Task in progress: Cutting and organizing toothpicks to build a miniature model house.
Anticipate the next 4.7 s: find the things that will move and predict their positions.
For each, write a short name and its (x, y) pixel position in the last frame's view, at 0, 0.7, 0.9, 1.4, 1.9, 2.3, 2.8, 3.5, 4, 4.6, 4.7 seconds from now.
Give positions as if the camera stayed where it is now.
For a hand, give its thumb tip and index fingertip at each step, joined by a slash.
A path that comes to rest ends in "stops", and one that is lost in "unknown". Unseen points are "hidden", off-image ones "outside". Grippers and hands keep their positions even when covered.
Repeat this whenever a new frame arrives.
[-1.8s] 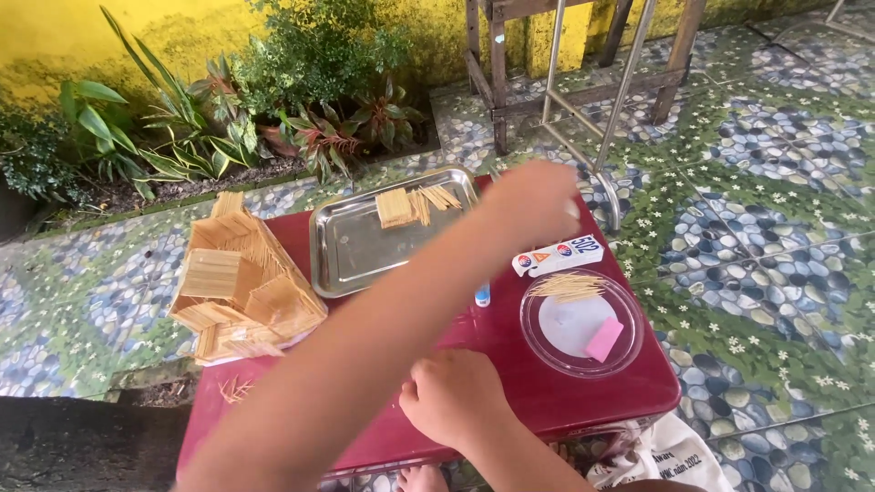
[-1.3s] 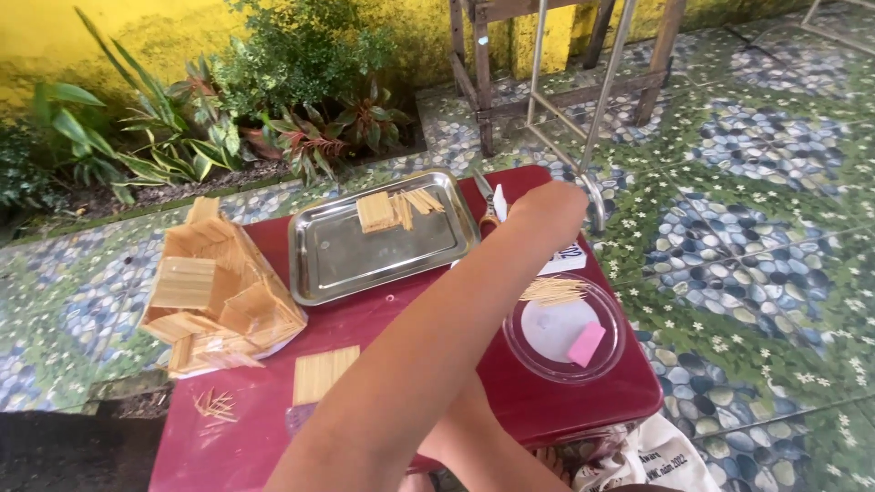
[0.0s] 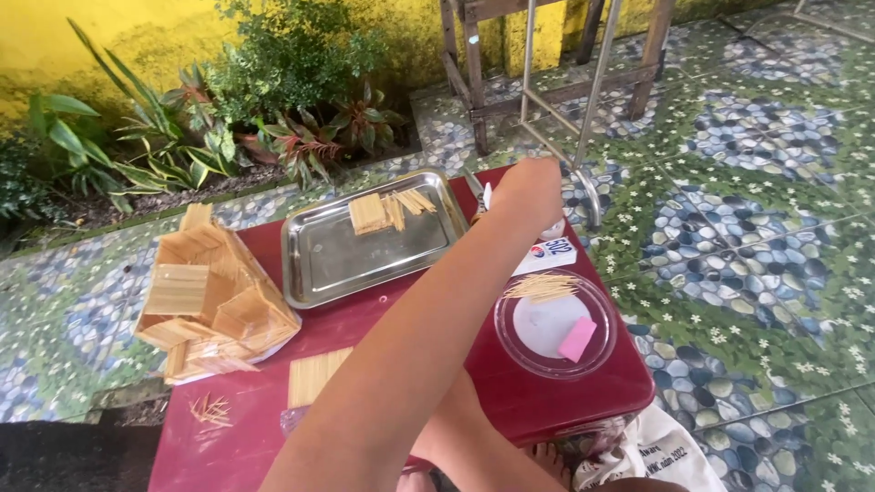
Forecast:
stainless steel tray: (373, 238) (373, 238) (373, 238) (371, 230) (376, 244) (380, 257) (393, 260) (400, 291) (394, 388) (514, 353) (506, 348)
square toothpick panel: (366, 212) (366, 212) (366, 212) (366, 213) (375, 234) (378, 235) (385, 235) (372, 258) (354, 341) (377, 230) (382, 239)
bunch of loose toothpicks: (394, 212) (394, 212) (394, 212) (396, 212) (405, 232) (408, 238) (411, 238) (404, 240) (386, 308) (475, 283) (470, 276)
left hand: (547, 208)/(545, 191) (401, 255)/(384, 237) (399, 287)/(385, 266) (366, 266)/(373, 265) (368, 264)/(370, 271) (376, 296)/(382, 294) (374, 223)/(375, 218) (357, 256)/(361, 230) (343, 376)/(363, 313) (373, 256)/(361, 230) (379, 266)/(364, 238)
right hand: (406, 387)/(412, 396) (383, 395)/(405, 403) (385, 396)/(407, 406) (385, 394)/(408, 406) (384, 394)/(407, 404) (403, 312)/(410, 296) (434, 267)/(423, 281) (474, 272)/(473, 279) (441, 257)/(477, 275) (578, 233)/(566, 257) (578, 232)/(568, 259)

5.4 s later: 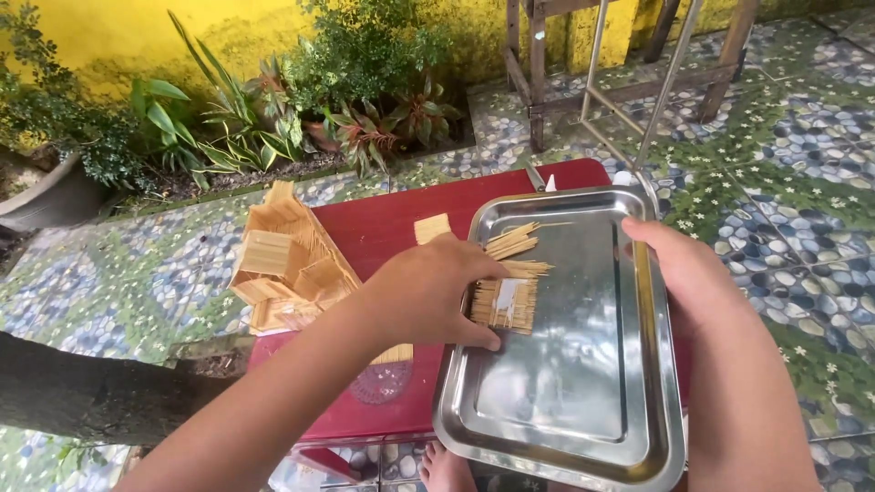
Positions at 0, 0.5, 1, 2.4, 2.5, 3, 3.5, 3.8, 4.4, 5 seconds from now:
toothpick panel with white paper patch: (505, 301) (483, 241) (436, 223) hidden hidden hidden hidden hidden hidden hidden
toothpick panel with white paper patch: hidden (510, 305) (509, 299) (493, 268) (460, 215) (437, 223) (436, 226) (436, 226) (436, 226) hidden
square toothpick panel: hidden hidden hidden (516, 306) (516, 303) (513, 300) (514, 304) (509, 314) (516, 331) (460, 218)
left hand: (499, 349)/(507, 277) (480, 269)/(479, 232) (439, 243)/(427, 210) (492, 293)/(498, 251) (466, 246)/(465, 213) (442, 243)/(432, 208) (502, 339)/(505, 289) (498, 354)/(499, 300) (508, 365)/(517, 304) (457, 251)/(452, 205)
right hand: (625, 222)/(613, 251) (625, 225)/(609, 251) (626, 223)/(611, 247) (624, 224)/(601, 250) (623, 224)/(603, 248) (620, 222)/(607, 240) (605, 222)/(617, 247) (594, 226)/(618, 250) (613, 227)/(601, 249) (593, 220)/(623, 244)

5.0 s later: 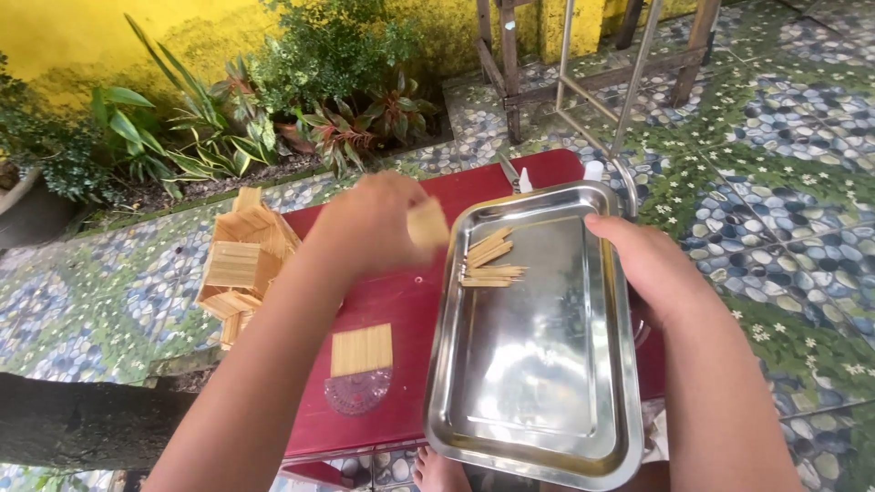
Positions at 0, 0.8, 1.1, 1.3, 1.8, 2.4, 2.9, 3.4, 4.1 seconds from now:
square toothpick panel: (427, 224) (404, 227) stops
bunch of loose toothpicks: (492, 276) (488, 280) (489, 281) (500, 277) (503, 282) (499, 291) stops
left hand: (431, 256)/(425, 208) (433, 227)/(436, 195) (474, 263)/(475, 247) (481, 283)/(476, 270) (481, 300)/(472, 293) (451, 209)/(446, 220) (480, 239)/(480, 243) (468, 266)/(472, 279) (449, 210)/(446, 209)
right hand: (565, 217)/(599, 239) (582, 220)/(606, 241) (579, 221)/(605, 244) (578, 218)/(603, 242) (587, 221)/(606, 244) (588, 227)/(587, 249) (589, 225)/(600, 240) (587, 226)/(578, 242) (575, 238)/(593, 254)

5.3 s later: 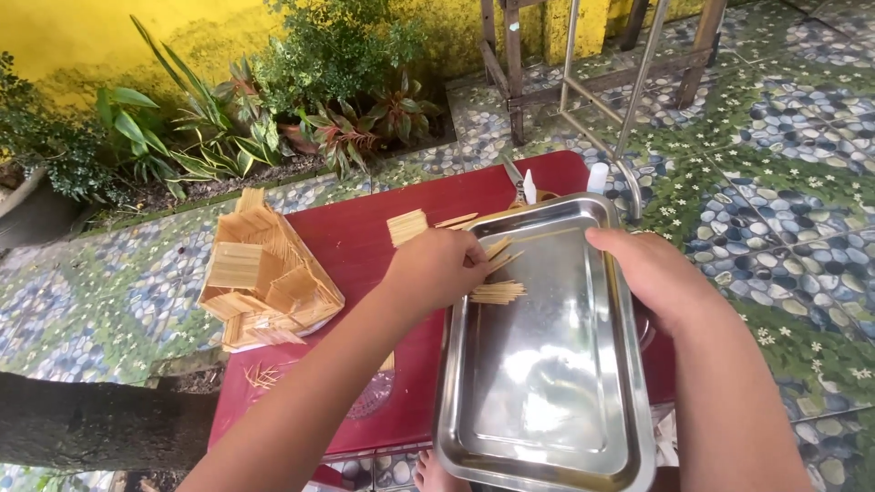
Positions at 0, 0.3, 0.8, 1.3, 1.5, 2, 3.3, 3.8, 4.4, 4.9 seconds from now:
left hand: (480, 273)/(478, 269) (484, 267)/(481, 262) (462, 216)/(456, 216) (447, 204)/(447, 207) (460, 196)/(465, 197) (482, 264)/(477, 262) (486, 254)/(485, 248) (460, 208)/(456, 210) (466, 212)/(468, 212) (493, 276)/(488, 272)
right hand: (578, 237)/(587, 253) (592, 235)/(599, 252) (582, 237)/(596, 254) (593, 238)/(608, 255) (597, 239)/(606, 254) (590, 235)/(605, 254) (582, 237)/(594, 250) (583, 233)/(596, 251) (567, 231)/(588, 250) (576, 236)/(599, 251)

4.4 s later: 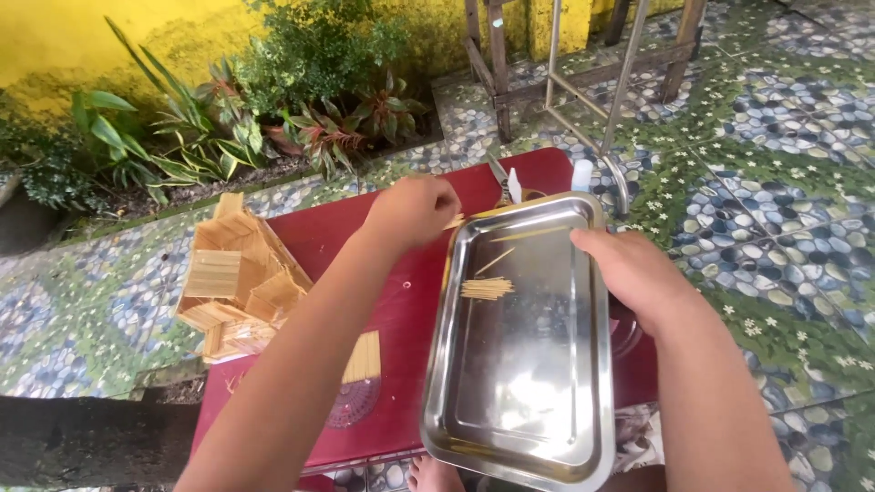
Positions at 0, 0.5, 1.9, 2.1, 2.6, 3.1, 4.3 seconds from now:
left hand: (451, 213)/(454, 212) (480, 277)/(475, 273) (469, 280)/(467, 274) (447, 236)/(448, 231) (439, 213)/(436, 213) (480, 298)/(477, 289) (470, 265)/(468, 259)
right hand: (552, 233)/(575, 250) (562, 237)/(585, 251) (563, 237)/(583, 255) (564, 237)/(582, 260) (574, 233)/(595, 256) (567, 239)/(590, 254) (569, 237)/(586, 254)

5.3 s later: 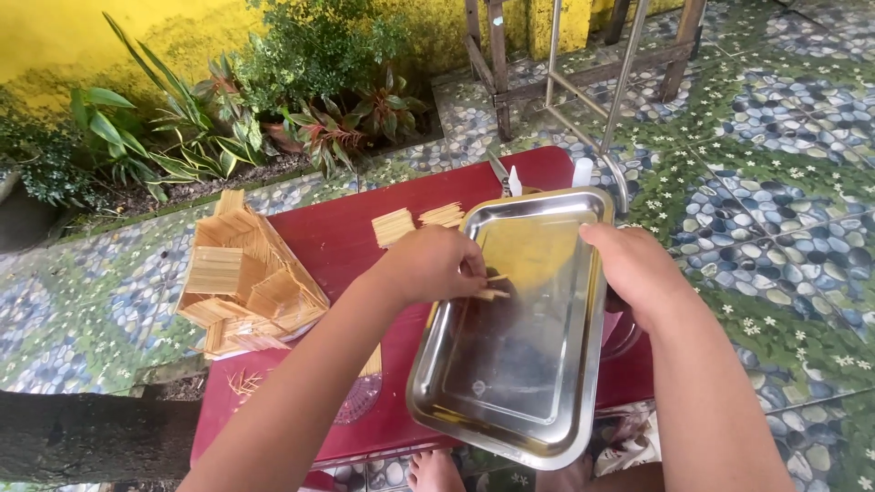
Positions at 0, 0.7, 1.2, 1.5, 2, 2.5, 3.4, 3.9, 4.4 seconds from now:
left hand: (476, 284)/(477, 278) (432, 213)/(426, 212) (468, 278)/(477, 268) (470, 306)/(469, 297) (475, 300)/(470, 293) (471, 302)/(465, 292) (466, 266)/(470, 257) (472, 310)/(467, 306) (472, 300)/(465, 296)

